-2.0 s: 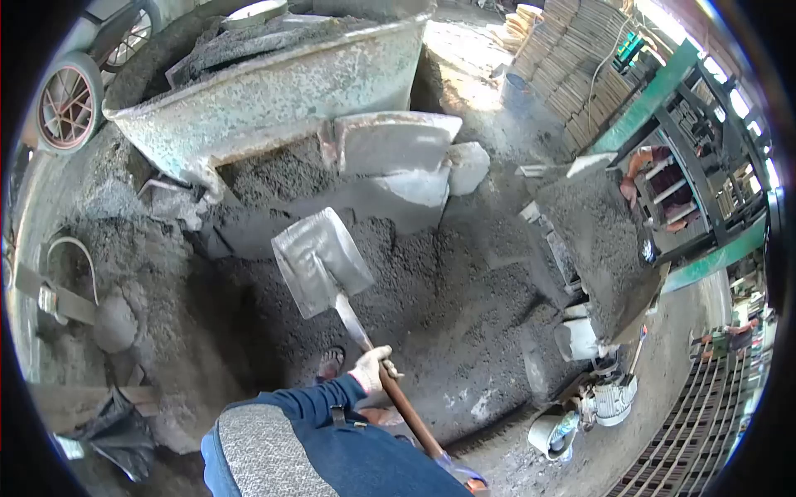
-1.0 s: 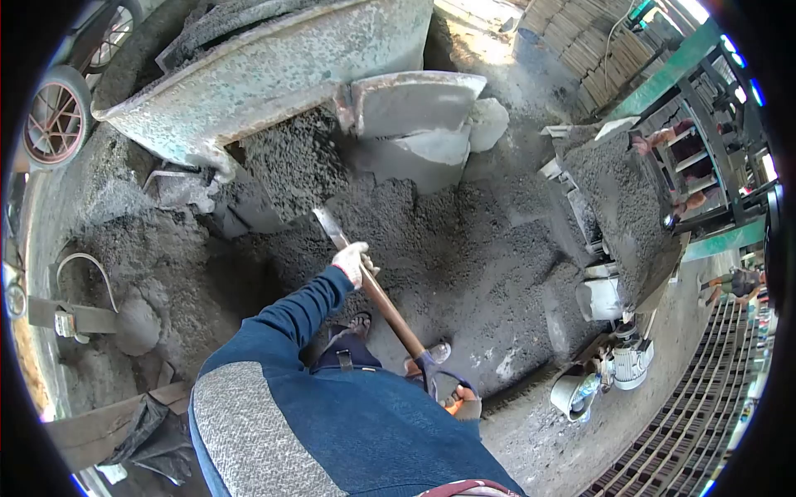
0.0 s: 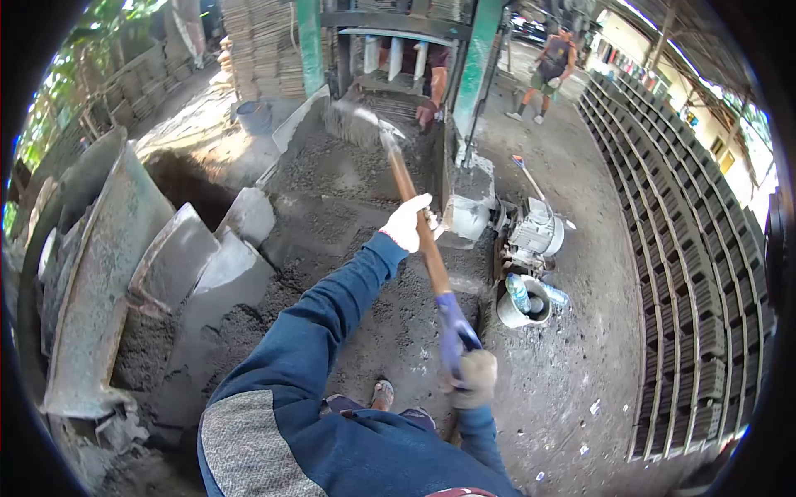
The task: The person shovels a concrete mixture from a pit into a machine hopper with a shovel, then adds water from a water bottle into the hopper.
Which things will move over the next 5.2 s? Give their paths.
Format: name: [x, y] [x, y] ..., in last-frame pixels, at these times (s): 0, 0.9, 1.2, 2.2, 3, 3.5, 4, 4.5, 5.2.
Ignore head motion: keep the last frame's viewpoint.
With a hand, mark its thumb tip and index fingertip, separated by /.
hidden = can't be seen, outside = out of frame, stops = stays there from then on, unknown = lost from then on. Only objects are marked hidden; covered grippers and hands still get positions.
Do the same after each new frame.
wooden shovel with blue and orange grip: [415, 217] [286, 405] [180, 377] [345, 384] [363, 263] [253, 364] [400, 403] [316, 396] [356, 346]
left hand: [430, 197]/[426, 206] [292, 394]/[296, 397] [167, 357]/[169, 363] [343, 359]/[342, 365] [366, 244]/[370, 255] [239, 348]/[246, 352] [399, 387]/[403, 390] [316, 385]/[317, 388] [364, 324]/[365, 328]
right hand: [448, 374]/[458, 370] [387, 403]/[385, 409] [275, 399]/[278, 403] [465, 453]/[465, 452] [451, 390]/[455, 385] [400, 380]/[402, 373] [524, 440]/[524, 436] [401, 417]/[405, 417] [455, 431]/[456, 434]

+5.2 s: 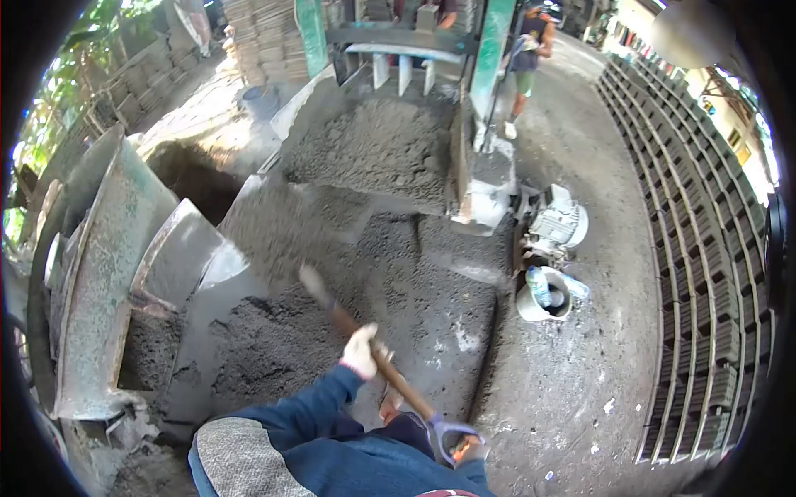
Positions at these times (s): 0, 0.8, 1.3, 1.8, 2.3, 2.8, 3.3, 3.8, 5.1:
wooden shovel with blue and orange grip: [364, 348] [321, 257] [336, 364] [386, 373] [389, 384] [380, 326] [359, 377] [383, 435] [375, 481]
clear plastic water bottle with blue label: [539, 287] [539, 287] [539, 287] [539, 287] [539, 287] [539, 287] [539, 287] [535, 281] [329, 415]
left hand: [372, 328]/[373, 333] [317, 240]/[325, 254] [346, 355]/[347, 361] [394, 365]/[397, 368] [403, 371]/[405, 375] [397, 314]/[399, 321] [349, 377]/[355, 380] [365, 417]/[371, 420] [356, 480]/[361, 480]
right hand: [467, 436]/[467, 438] [425, 403]/[434, 397] [433, 405]/[435, 401] [462, 412]/[465, 413] [479, 433]/[482, 435] [492, 375]/[490, 379] [540, 317]/[552, 310] [540, 288]/[543, 274] [322, 419]/[322, 414]

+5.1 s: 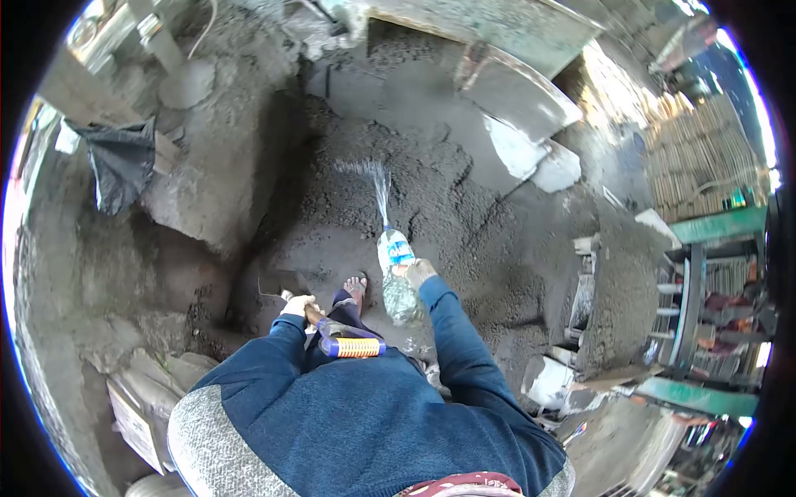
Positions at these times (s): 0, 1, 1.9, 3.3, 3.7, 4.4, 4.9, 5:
wooden shovel with blue and orange grip: [313, 316] [287, 311] [284, 292] [277, 307] [282, 293] [346, 311] [404, 311] [408, 301]
clear plastic water bottle with blue label: [398, 276] [374, 240] [443, 266] [379, 255] [457, 284] [484, 438] stops
left hand: [312, 296]/[313, 300] [289, 297]/[291, 300] [295, 281]/[298, 279] [282, 291]/[286, 297] [291, 282]/[296, 291] [359, 303]/[355, 315] [415, 310]/[410, 313] [419, 302]/[415, 304]
right hand: [395, 269]/[397, 267] [366, 229]/[373, 227] [444, 258]/[452, 259] [376, 246]/[383, 245] [459, 275]/[468, 275] [477, 440]/[485, 443] [474, 434]/[480, 440] [488, 420]/[499, 415]

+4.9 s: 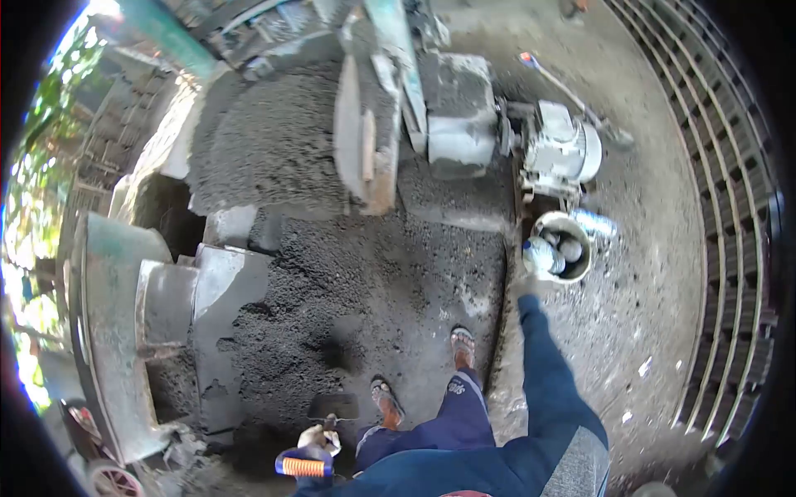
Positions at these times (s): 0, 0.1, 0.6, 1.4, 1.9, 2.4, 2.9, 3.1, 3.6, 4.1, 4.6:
wooden shovel with blue and orange grip: [323, 435] [320, 425] [291, 420] [300, 277] [265, 219] [313, 296] [172, 251] [154, 338] [80, 302] [187, 195] [298, 321]
left hand: [321, 425]/[331, 423] [320, 414]/[327, 414] [295, 388]/[300, 396] [279, 247]/[281, 250] [250, 191]/[253, 198] [272, 307]/[268, 313] [204, 161]/[206, 185] [182, 272]/[191, 305] [138, 239]/[137, 257] [216, 137]/[219, 146] [258, 333]/[256, 335]
right hand: [515, 285]/[527, 270] [437, 345]/[439, 316] [413, 495]/[431, 476] [399, 471]/[392, 471] [360, 440]/[362, 435] [348, 485]/[352, 482] outside unknown

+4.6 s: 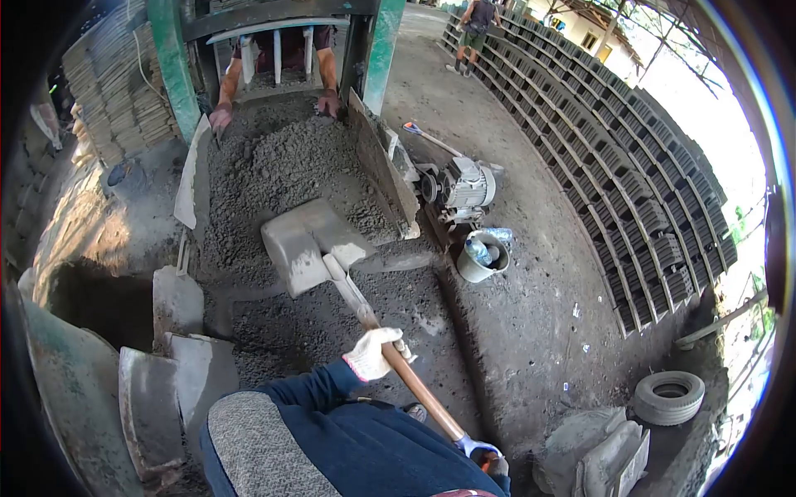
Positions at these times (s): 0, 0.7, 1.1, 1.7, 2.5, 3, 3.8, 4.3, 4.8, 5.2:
wooden shovel with blue and orange grip: [381, 338] [374, 302] [365, 371] outside outside outside outside outside outside outside
left hand: [397, 331]/[396, 334] [385, 283]/[386, 286] [372, 369]/[377, 371] outside outside outside outside outside [569, 492]/[563, 487] outside
right hand: [480, 445]/[477, 445] [468, 423]/[465, 423] [513, 333]/[512, 331] outside outside outside outside outside [474, 495]/[473, 493] outside

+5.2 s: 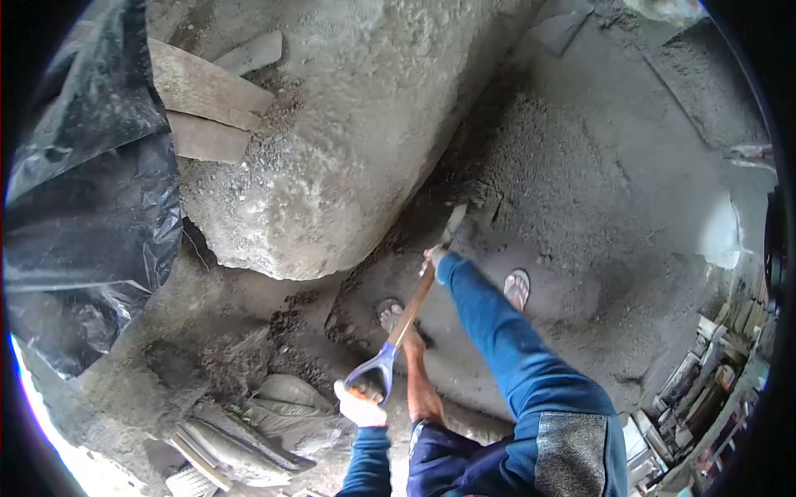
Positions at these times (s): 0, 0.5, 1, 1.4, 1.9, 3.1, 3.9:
wooden shovel with blue and orange grip: [427, 280] [479, 298] [714, 387] hidden [470, 353] [681, 366] hidden
left hand: [334, 391]/[352, 391] [343, 403]/[363, 406] [628, 396]/[622, 399] unknown
right hand: [420, 248]/[419, 256] [473, 273]/[477, 275] [722, 361]/[715, 365] unknown

